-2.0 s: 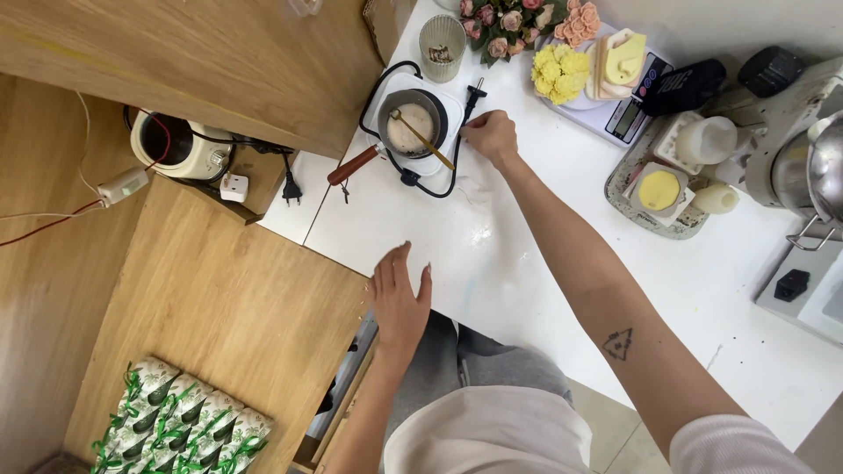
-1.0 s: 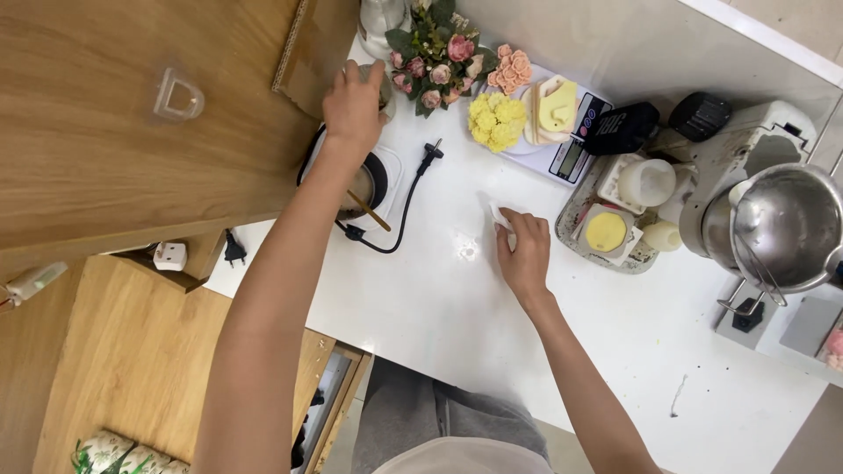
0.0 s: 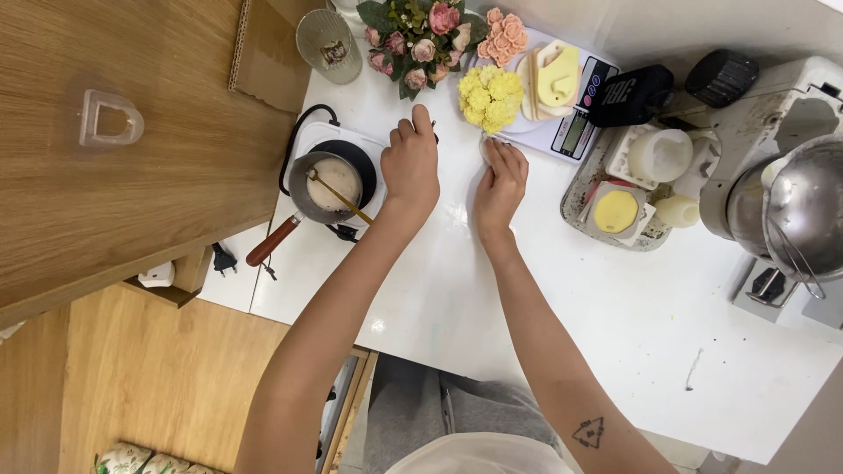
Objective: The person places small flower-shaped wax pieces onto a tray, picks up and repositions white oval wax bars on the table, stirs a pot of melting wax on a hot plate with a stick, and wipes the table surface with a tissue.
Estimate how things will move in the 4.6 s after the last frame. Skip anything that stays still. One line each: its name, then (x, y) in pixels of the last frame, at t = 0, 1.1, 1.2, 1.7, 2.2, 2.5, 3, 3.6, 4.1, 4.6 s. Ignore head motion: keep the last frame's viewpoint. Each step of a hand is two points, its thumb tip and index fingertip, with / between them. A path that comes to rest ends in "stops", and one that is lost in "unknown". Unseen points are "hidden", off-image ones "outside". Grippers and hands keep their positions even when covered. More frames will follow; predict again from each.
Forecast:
white tissue: (489, 145) (424, 101) (418, 103) (388, 159) (322, 109) (340, 126) (376, 156) (426, 260) (383, 254) (522, 158)
black hot plate plug and cord: (433, 133) (384, 294) (384, 297) (386, 294) (399, 300) (403, 300) (400, 298) (417, 195) (401, 124) hidden
left hand: (419, 144)/(416, 126) (389, 309)/(360, 301) (390, 314)/(359, 301) (393, 312)/(361, 307) (402, 315)/(372, 308) (406, 315)/(379, 303) (399, 317)/(374, 309) (413, 228)/(394, 195) (406, 153)/(388, 115) (415, 84)/(406, 46)
right hand: (495, 169)/(490, 141) (440, 135)/(428, 97) (435, 127)/(421, 99) (431, 168)/(396, 153) (365, 114)/(333, 109) (383, 128)/(353, 138) (429, 157)/(389, 152) (460, 259)/(430, 251) (405, 261)/(379, 248) (524, 192)/(508, 160)

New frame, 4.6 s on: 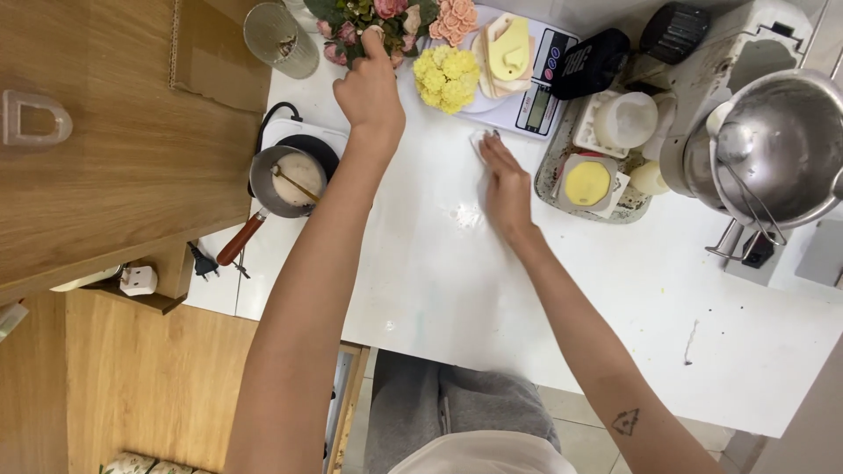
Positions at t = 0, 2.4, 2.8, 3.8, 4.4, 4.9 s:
white tissue: (481, 141) (430, 345) (463, 348) (467, 366) (513, 354) (513, 354)
left hand: (381, 79)/(367, 40) outside outside (472, 366)/(471, 358) (498, 367)/(494, 373) (433, 415)/(444, 381)
right hand: (495, 178)/(476, 147) (456, 365)/(434, 344) (471, 360)/(464, 332) (501, 381)/(497, 367) (716, 130)/(707, 118) (767, 113)/(766, 106)

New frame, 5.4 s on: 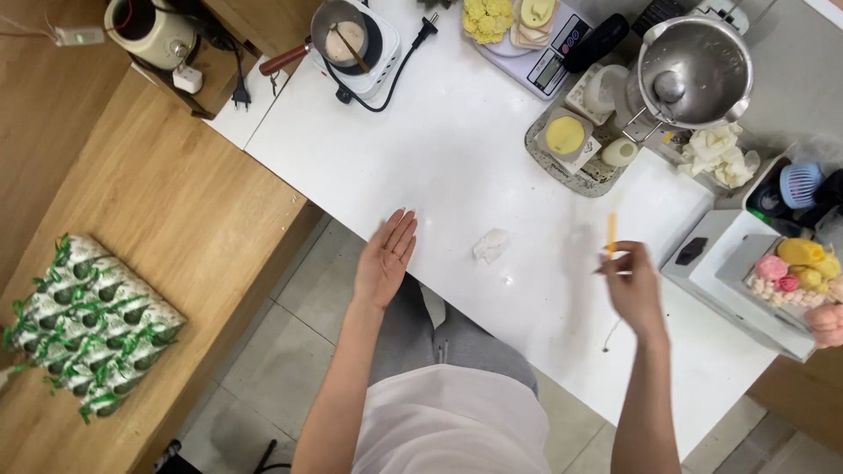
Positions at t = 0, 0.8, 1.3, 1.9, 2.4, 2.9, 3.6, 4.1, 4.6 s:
yellow sculpting tool with white tips: (611, 237) (478, 157) (464, 151) (459, 163) (472, 153) (481, 176) (460, 173) (464, 175) (446, 156)
left hand: (380, 227)/(403, 213) (359, 237)/(370, 229) (368, 228)/(379, 220) (377, 231)/(388, 221) (378, 230)/(387, 222) (377, 233)/(387, 223) (378, 236)/(386, 227) (384, 239)/(392, 229) (391, 236)/(397, 226)
right hand: (604, 255)/(613, 248) (486, 174)/(484, 155) (488, 187)/(470, 150) (477, 193)/(461, 159) (491, 186)/(474, 152) (496, 208)/(485, 174) (465, 211)/(466, 172) (468, 213)/(469, 174) (455, 195)/(453, 158)

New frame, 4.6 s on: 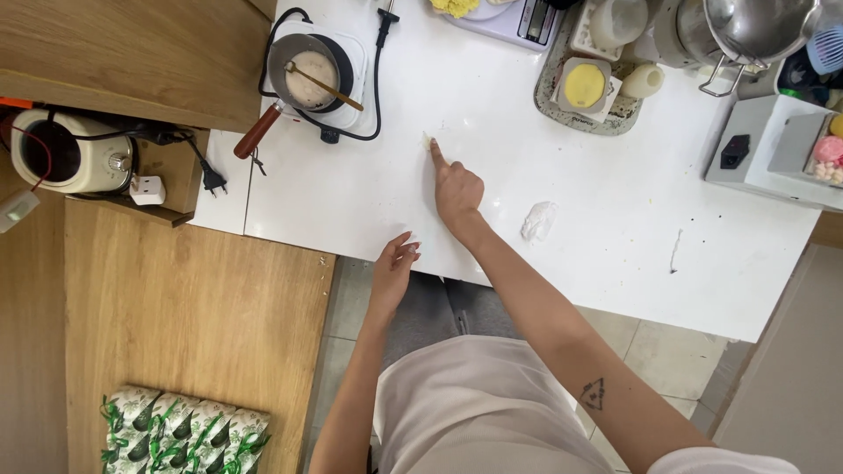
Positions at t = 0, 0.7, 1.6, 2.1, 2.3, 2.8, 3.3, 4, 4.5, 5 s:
yellow sculpting tool with white tips: (429, 141) (423, 171) (436, 111) (402, 175) (371, 149) (316, 223) (294, 275) (293, 306) (293, 317) (377, 271)
left hand: (410, 250)/(409, 235) (390, 275)/(388, 258) (392, 282)/(390, 266) (381, 301)/(377, 285) (377, 303)/(372, 287) (346, 319)/(352, 302) (268, 333)/(318, 292) (257, 328)/(304, 290) (272, 322)/(305, 302) (187, 179)/(245, 159)
right hand: (453, 179)/(438, 141) (460, 174)/(431, 159) (456, 123)/(436, 109) (434, 165)/(402, 171) (401, 145)/(376, 148) (350, 206)/(320, 218) (323, 270)/(293, 274) (305, 304)/(277, 315) (314, 310)/(290, 314) (400, 277)/(376, 267)

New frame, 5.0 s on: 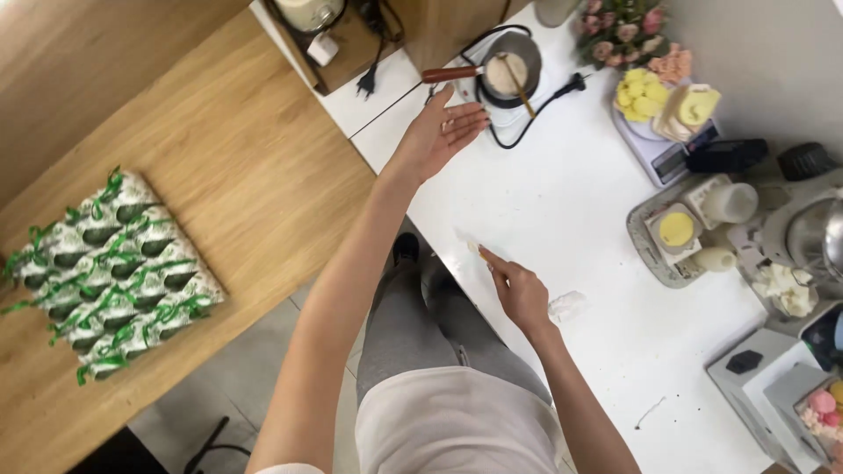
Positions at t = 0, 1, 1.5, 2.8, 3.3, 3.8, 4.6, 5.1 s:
yellow sculpting tool with white tips: (479, 252) (541, 269) (517, 259) (534, 95) (531, 114) (492, 182) (252, 102) (216, 99)
small saucepan with wooden handle: (511, 67) (511, 67) (511, 67) (524, 69) (524, 64) (504, 51) (504, 59) (504, 59)
left hand: (447, 87)/(477, 109) (520, 78)/(528, 59) (423, 140)/(432, 134) (464, 99)/(496, 64) (464, 98)/(493, 61) (463, 83)/(459, 37) (274, 345)/(277, 337) (259, 352)/(251, 330)
right hand: (493, 269)/(482, 248) (549, 289)/(542, 266) (520, 270)/(511, 250) (533, 134)/(537, 93) (537, 145)/(539, 113) (491, 192)/(494, 173) (265, 120)/(267, 117) (224, 117)/(223, 110)

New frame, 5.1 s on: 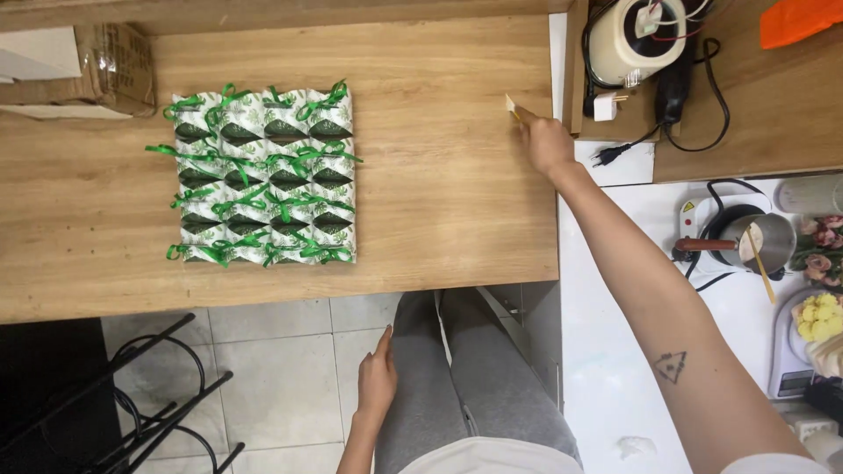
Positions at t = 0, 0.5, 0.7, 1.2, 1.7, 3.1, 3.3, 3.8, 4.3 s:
white tissue: (635, 448) (635, 448) (635, 448) (635, 448) (637, 386) (469, 112) (443, 270) (432, 99) (400, 84)
yellow sculpting tool with white tips: (516, 113) (519, 228) (545, 277) (616, 361) (584, 342) (401, 366) (403, 364) (396, 381) (380, 405)
left hand: (388, 355)/(386, 327) (430, 346)/(430, 349) (506, 336)/(504, 336) (638, 355)/(646, 352) (598, 334)/(617, 323) (396, 356)/(410, 341) (399, 354)/(411, 338) (389, 369)/(401, 351) (370, 395)/(381, 375)
right hand: (513, 134)/(508, 123) (516, 237)/(519, 231) (555, 287)/(551, 288) (645, 391)/(659, 373) (666, 410)/(678, 406) (467, 123)/(456, 115) (447, 265)/(432, 264) (436, 124)/(421, 119) (392, 106)/(379, 101)

